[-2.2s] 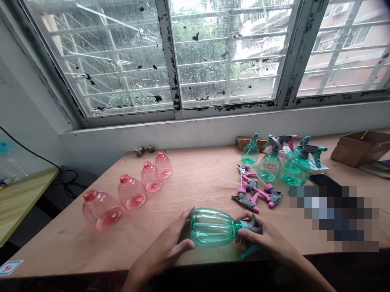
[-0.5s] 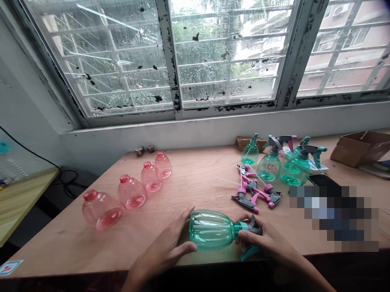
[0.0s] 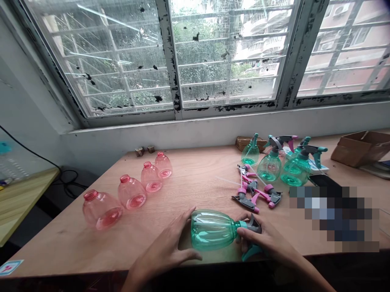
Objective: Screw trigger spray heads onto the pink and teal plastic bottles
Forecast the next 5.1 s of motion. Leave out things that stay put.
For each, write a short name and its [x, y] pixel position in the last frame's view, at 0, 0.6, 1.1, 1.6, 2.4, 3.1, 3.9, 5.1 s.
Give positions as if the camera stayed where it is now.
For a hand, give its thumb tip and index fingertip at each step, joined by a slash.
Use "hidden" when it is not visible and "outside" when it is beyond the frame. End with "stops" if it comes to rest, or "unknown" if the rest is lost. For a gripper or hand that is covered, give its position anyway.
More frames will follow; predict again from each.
left hand: [198, 256]/[195, 208] [197, 252]/[195, 209] [198, 249]/[196, 211] [197, 248]/[196, 209] stops

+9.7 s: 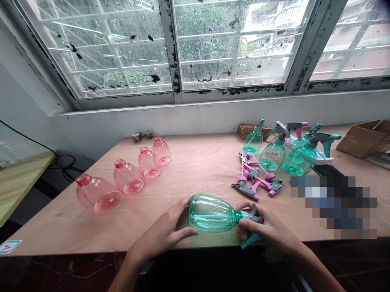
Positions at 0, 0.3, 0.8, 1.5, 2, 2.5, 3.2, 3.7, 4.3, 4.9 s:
left hand: [196, 229]/[196, 196] [196, 229]/[196, 196] [196, 232]/[194, 195] [196, 234]/[194, 195] [194, 225]/[195, 196] [196, 234]/[193, 194] [196, 231]/[194, 195] [196, 242]/[195, 195] [196, 235]/[193, 192] [196, 237]/[194, 195]

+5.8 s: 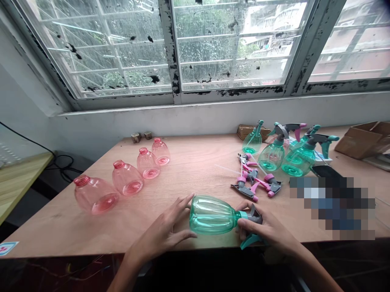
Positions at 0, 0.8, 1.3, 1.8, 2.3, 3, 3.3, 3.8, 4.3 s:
left hand: [193, 233]/[194, 195] [194, 233]/[192, 193] [194, 233]/[195, 196] [194, 234]/[195, 195] [195, 234]/[194, 195] [195, 233]/[195, 195] [193, 236]/[194, 195] [196, 236]/[192, 193] [196, 240]/[195, 195]

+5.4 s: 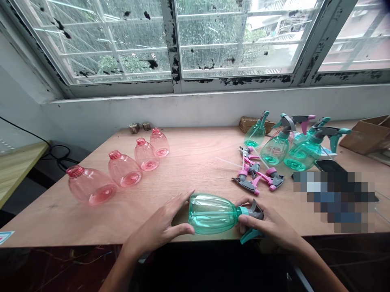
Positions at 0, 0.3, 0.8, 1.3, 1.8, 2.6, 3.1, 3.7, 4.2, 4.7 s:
teal spray bottle with trigger head: [218, 214] [218, 214] [217, 213] [217, 213] [217, 217] [217, 208] [212, 200] [236, 129] stops
left hand: [195, 227]/[194, 190] [194, 228]/[193, 190] [192, 232]/[194, 190] [195, 234]/[192, 187] [194, 240]/[196, 196] [195, 219]/[195, 190] [193, 215]/[189, 184] [193, 215]/[191, 185] [192, 214]/[191, 190] [191, 210]/[189, 184]
right hand: [237, 216]/[235, 210] [237, 216]/[235, 210] [237, 216]/[235, 209] [238, 216]/[235, 209] [237, 219]/[236, 214] [237, 208]/[238, 207] [243, 201]/[239, 204] [245, 116]/[249, 117] [240, 114]/[245, 111] [238, 131]/[246, 122]

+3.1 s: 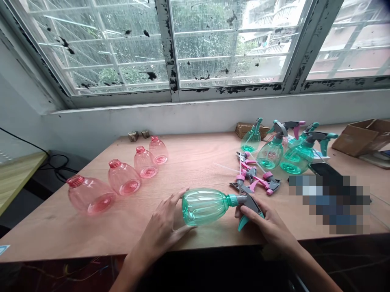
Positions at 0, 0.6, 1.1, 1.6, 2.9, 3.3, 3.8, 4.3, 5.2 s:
teal spray bottle with trigger head: [211, 206] [232, 135] stops
pink plastic bottle: [124, 178] [124, 178] [124, 178] [124, 178] [180, 199] [185, 201] [183, 194] [181, 194] [181, 200]
pink and grey trigger spray head: [243, 187] [243, 187] [243, 187] [243, 187] [241, 192] [258, 196] [258, 191] [260, 192] [263, 193]
left hand: [193, 222]/[188, 190] [193, 221]/[190, 192] [192, 221]/[191, 196] [190, 217]/[188, 191] [193, 209]/[172, 182] [195, 215]/[177, 187] [191, 207]/[174, 183] [188, 202]/[174, 186] [167, 194]/[173, 189]
right hand: [241, 206]/[237, 209] [240, 123]/[244, 124] [236, 121]/[240, 118] [234, 137]/[241, 129] [246, 199]/[242, 185] [252, 193]/[247, 188] [261, 185]/[251, 186] [257, 188]/[251, 185] [261, 189]/[256, 189]

